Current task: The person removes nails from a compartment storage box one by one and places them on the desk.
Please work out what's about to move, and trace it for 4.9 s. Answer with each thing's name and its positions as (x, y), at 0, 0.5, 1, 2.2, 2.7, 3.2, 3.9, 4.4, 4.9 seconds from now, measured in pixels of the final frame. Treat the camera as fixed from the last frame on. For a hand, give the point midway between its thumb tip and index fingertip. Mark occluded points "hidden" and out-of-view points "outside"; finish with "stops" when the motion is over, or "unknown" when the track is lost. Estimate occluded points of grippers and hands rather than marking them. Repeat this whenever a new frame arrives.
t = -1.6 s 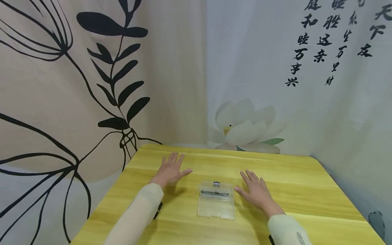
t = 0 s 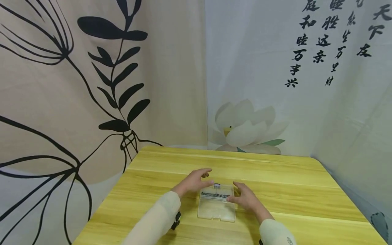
left hand: (209, 176) (212, 186) (212, 189) (214, 193) (214, 195) (215, 196) (214, 196) (208, 196) (209, 193)

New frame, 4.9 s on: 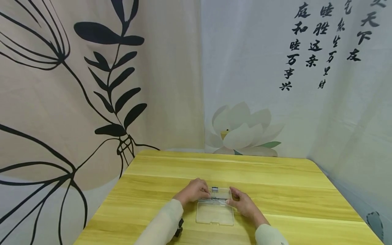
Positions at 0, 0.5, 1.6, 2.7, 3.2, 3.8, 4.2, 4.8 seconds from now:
thin metal nail: hidden (205, 187) (180, 185) stops
left hand: (207, 196) (200, 186) (175, 185) (179, 185) (176, 182) (181, 178) (189, 177) (204, 183)

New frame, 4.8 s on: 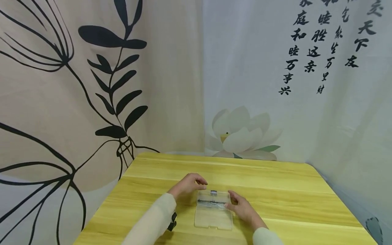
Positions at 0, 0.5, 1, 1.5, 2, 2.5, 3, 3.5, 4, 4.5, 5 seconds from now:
thin metal nail: hidden hidden hidden hidden hidden hidden hidden (213, 196) (206, 190) (189, 185) (179, 188)
left hand: (203, 186) (208, 195) (209, 198) (209, 201) (209, 202) (208, 203) (208, 202) (206, 197) (197, 189) (180, 184) (173, 187)

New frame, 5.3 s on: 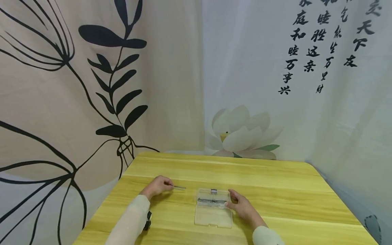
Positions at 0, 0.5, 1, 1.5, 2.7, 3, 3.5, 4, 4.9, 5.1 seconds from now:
left hand: (170, 187) (170, 187) (171, 185) (172, 182) (204, 184) (209, 189) (211, 197) (211, 200) stops

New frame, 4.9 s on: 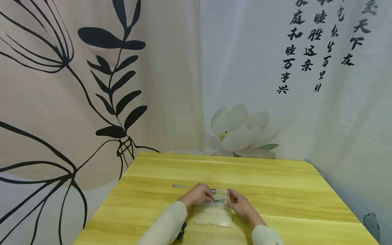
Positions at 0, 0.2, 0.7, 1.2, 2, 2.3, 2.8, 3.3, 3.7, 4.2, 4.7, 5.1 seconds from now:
thin metal nail: hidden hidden hidden hidden (210, 194) (208, 194) (202, 196) (199, 195) (196, 194) (179, 187) stops
left hand: (209, 201) (209, 202) (209, 202) (209, 201) (207, 195) (207, 190) (196, 192) (192, 195) (188, 191) (173, 188) (172, 188) (171, 185)

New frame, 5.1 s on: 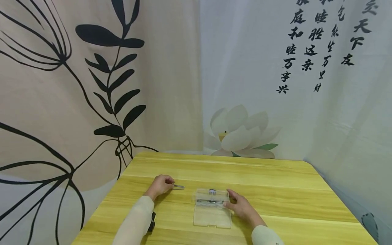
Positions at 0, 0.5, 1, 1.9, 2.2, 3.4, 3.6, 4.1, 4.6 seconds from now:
left hand: (171, 185) (168, 185) (169, 187) (184, 179) (195, 181) (210, 196) (211, 197) (211, 200) (212, 201)

